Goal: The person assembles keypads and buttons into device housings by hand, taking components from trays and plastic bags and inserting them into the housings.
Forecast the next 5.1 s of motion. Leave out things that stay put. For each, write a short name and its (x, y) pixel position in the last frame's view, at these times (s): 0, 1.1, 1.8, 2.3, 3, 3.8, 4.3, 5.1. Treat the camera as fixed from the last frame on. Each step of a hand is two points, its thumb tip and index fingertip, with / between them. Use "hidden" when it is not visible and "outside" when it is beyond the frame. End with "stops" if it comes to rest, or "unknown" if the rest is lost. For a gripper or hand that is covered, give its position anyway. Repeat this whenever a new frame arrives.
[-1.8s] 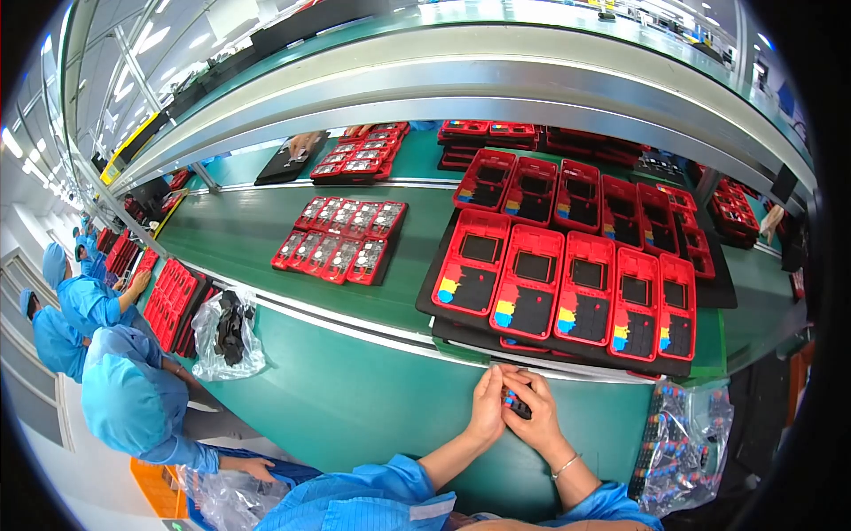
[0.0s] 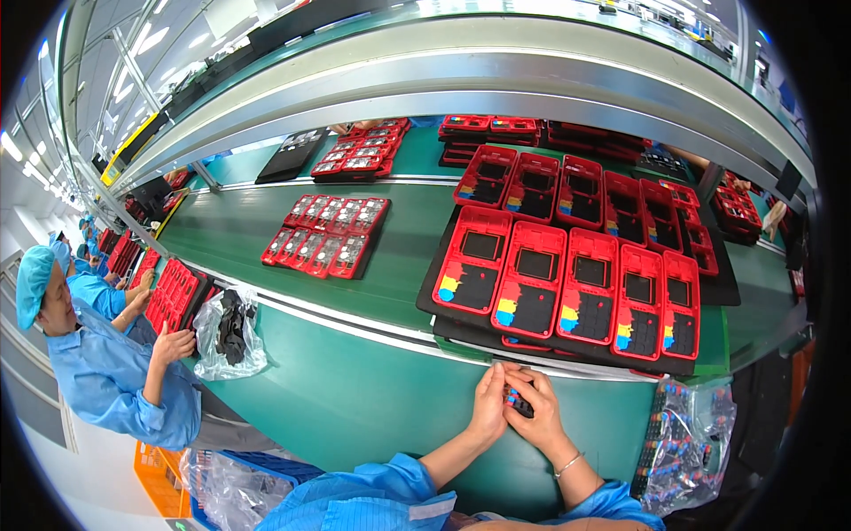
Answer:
black tray of red housings: (177, 299) (177, 299) (177, 299) (295, 394) (408, 423) (532, 438) stops
bunch of black keypads: (520, 402) (535, 389) (501, 399) (317, 451) (327, 454) (420, 463) (404, 457) (406, 461)
black keypad with colored buttons: hidden hidden hidden hidden hidden (416, 480) (460, 480) (453, 484)
left hand: (495, 366)/(516, 368) (545, 410)/(532, 354) (511, 416)/(505, 381) (295, 447)/(312, 430) (294, 446)/(321, 439) (402, 462)/(414, 453) (385, 453)/(395, 445) (382, 453)/(399, 447)
right hand: (504, 408)/(506, 376) (514, 401)/(537, 360) (498, 433)/(528, 365) (413, 407)/(415, 398) (546, 416)/(553, 400) (437, 484)/(435, 470) (475, 487)/(476, 478) (463, 500)/(456, 485)

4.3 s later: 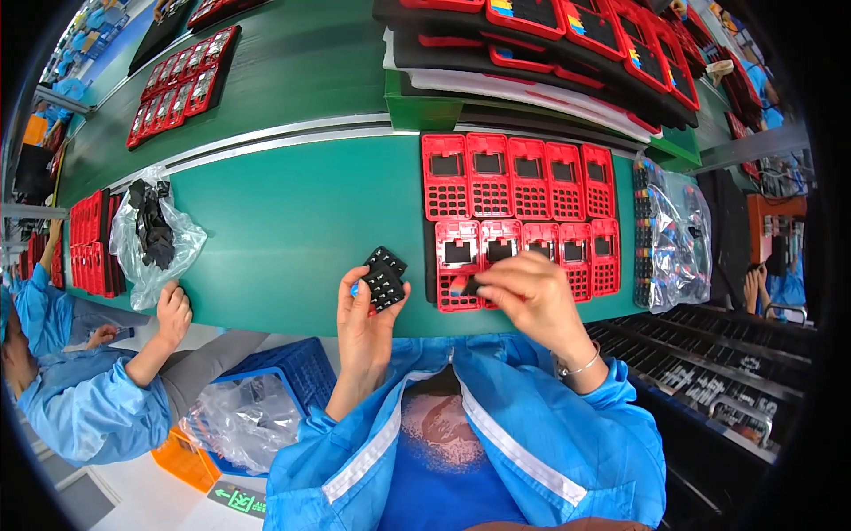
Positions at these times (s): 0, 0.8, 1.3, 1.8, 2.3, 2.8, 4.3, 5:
bunch of black keypads: (383, 280) (388, 285) (412, 290) (412, 295) (415, 302) (419, 300) (409, 296) (404, 291)
black keypad with colored buttons: hidden hidden hidden hidden hidden hidden (425, 315) (516, 300)
left hand: (359, 283)/(365, 268) (355, 284)/(371, 270) (389, 295)/(396, 274) (399, 315)/(390, 284) (404, 320)/(389, 288) (400, 303)/(399, 279) (397, 296)/(390, 276) (399, 297)/(391, 278)
right hand: (486, 291)/(484, 277) (471, 315)/(457, 297) (436, 315)/(428, 294) (444, 343)/(432, 322) (453, 343)/(441, 323) (453, 327)/(443, 304) (519, 305)/(512, 290) (520, 307)/(516, 288)

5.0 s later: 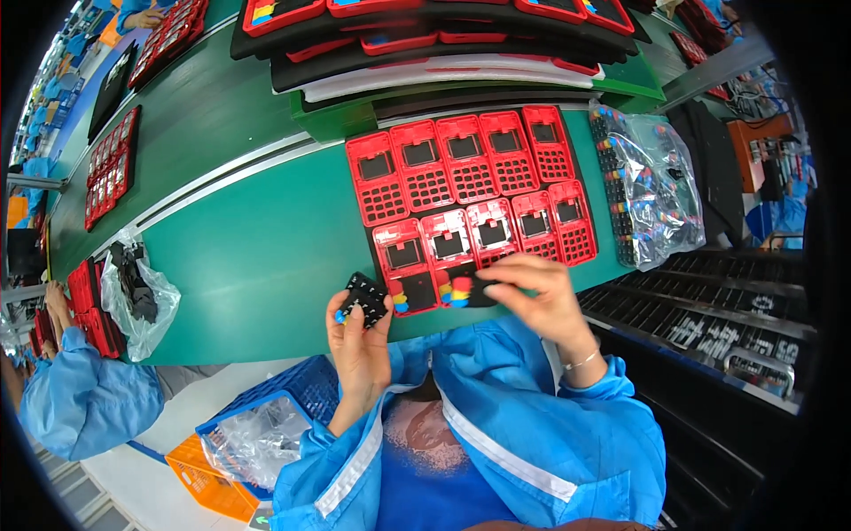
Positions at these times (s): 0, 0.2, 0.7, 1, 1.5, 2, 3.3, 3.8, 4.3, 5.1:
bunch of black keypads: (362, 300) (377, 297) (374, 297) (376, 296) (411, 305) (428, 307) hidden hidden (482, 303) (494, 294)
black keypad with colored buttons: (473, 292) (502, 277) (505, 273) (505, 272) (505, 264) stops
left hand: (356, 308)/(347, 290) (366, 306)/(358, 286) (366, 306)/(358, 287) (367, 306)/(359, 286) (371, 317)/(395, 294) (396, 325)/(415, 295) (498, 312)/(519, 268) (493, 310)/(508, 271) (484, 300)/(493, 266) (497, 314)/(502, 279)
right hand: (482, 297)/(473, 279) (515, 275)/(509, 259) (526, 270)/(513, 247) (514, 290)/(506, 270) (468, 319)/(463, 301) (441, 341)/(425, 322) (553, 283)/(554, 264) (534, 291)/(534, 267) (538, 284)/(543, 264) (553, 285)/(553, 266)

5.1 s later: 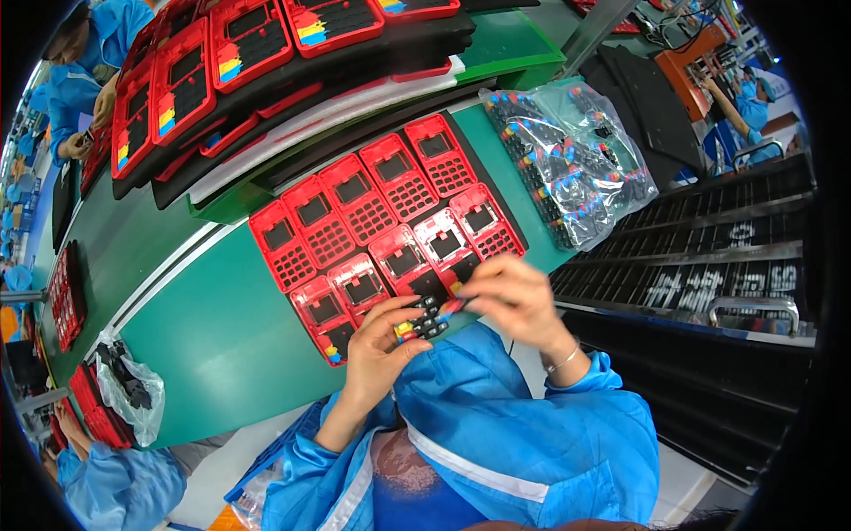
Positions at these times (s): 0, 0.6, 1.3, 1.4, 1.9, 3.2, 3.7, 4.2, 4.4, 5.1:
black keypad with colored buttons: (459, 304) (500, 254) (502, 257) (502, 258) (500, 250) stops
black keypad with colored buttons: hidden hidden hidden hidden hidden (300, 335) (320, 244) (321, 249) (327, 247) hidden
left hand: (427, 341)/(423, 306) (432, 341)/(424, 309) (425, 336)/(419, 302) (423, 334)/(413, 293) (426, 337)/(419, 308) (309, 338)/(299, 322) (339, 285)/(309, 248) (348, 280)/(306, 242) (349, 279)/(308, 238) (362, 262)/(338, 221)
right hand: (474, 300)/(466, 282) (505, 246)/(500, 226) (500, 258)/(496, 243) (495, 262)/(491, 246) (440, 324)/(434, 310) (312, 279)/(301, 269) (344, 235)/(337, 218) (341, 234)/(332, 220) (342, 232)/(335, 220) (599, 137)/(598, 132)

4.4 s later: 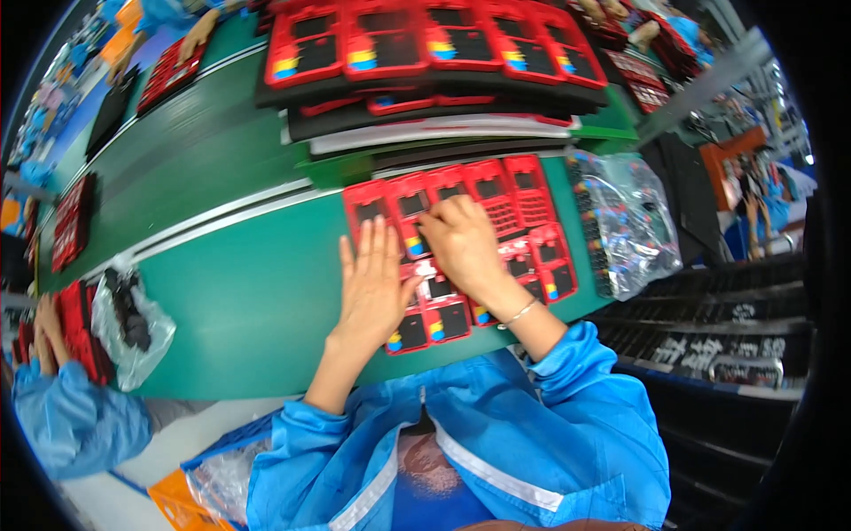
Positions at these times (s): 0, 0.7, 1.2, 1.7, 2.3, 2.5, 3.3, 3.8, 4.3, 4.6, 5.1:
black keypad with colored buttons: hidden hidden hidden hidden (551, 234) (479, 258) (458, 231) (457, 232) hidden hidden hidden
black keypad with colored buttons: hidden hidden hidden hidden hidden hidden (419, 264) (421, 263) (482, 224) (497, 219) (492, 222)
left hand: (416, 278)/(391, 229) (434, 264)/(423, 221) (434, 267)/(428, 233) (440, 272)/(425, 232) (467, 271)/(448, 216) (474, 273)/(467, 224) (417, 278)/(406, 236) (419, 278)/(409, 238) (460, 262)/(453, 217) (472, 261)/(465, 222) (470, 259)/(464, 217)
right hand: (426, 232)/(423, 218) (639, 206)/(639, 202) (631, 175)/(635, 160) (636, 184)/(632, 171) (577, 230)/(571, 214) (496, 252)/(484, 233) (477, 247)/(465, 232) (473, 243)/(463, 229) (496, 220)/(491, 201) (506, 217)/(504, 198) (498, 224)/(493, 211)

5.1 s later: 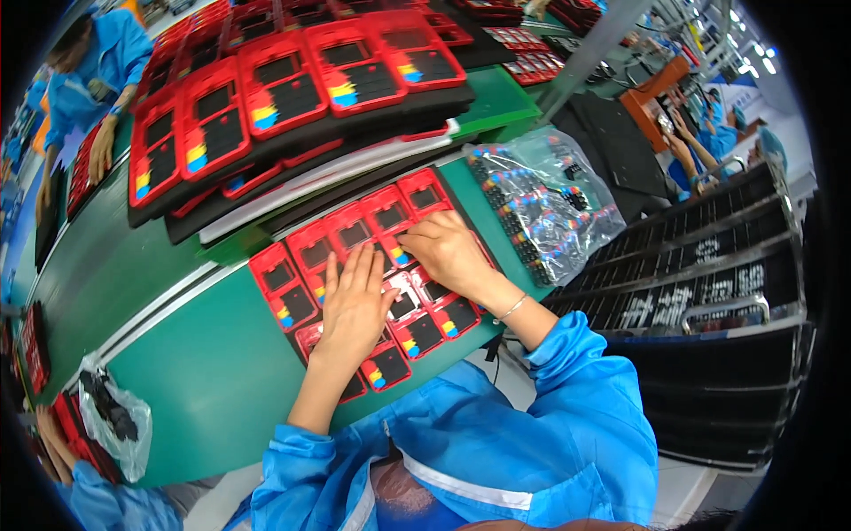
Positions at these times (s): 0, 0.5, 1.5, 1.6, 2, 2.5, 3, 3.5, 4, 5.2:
black keypad with colored buttons: hidden (571, 197) (447, 231) (446, 226) stops
left hand: (395, 290)/(377, 251) (424, 269)/(409, 228) (432, 271)/(415, 227) (431, 271)/(416, 228) unknown
right hand: (412, 250)/(403, 238) (569, 194)/(572, 195) (452, 218)/(440, 211) (451, 219)/(436, 211) (453, 212)/(440, 200) (448, 235)/(445, 223) (448, 225)/(446, 218) (453, 244)/(446, 222) (464, 327)/(468, 279) (417, 372)/(405, 342)

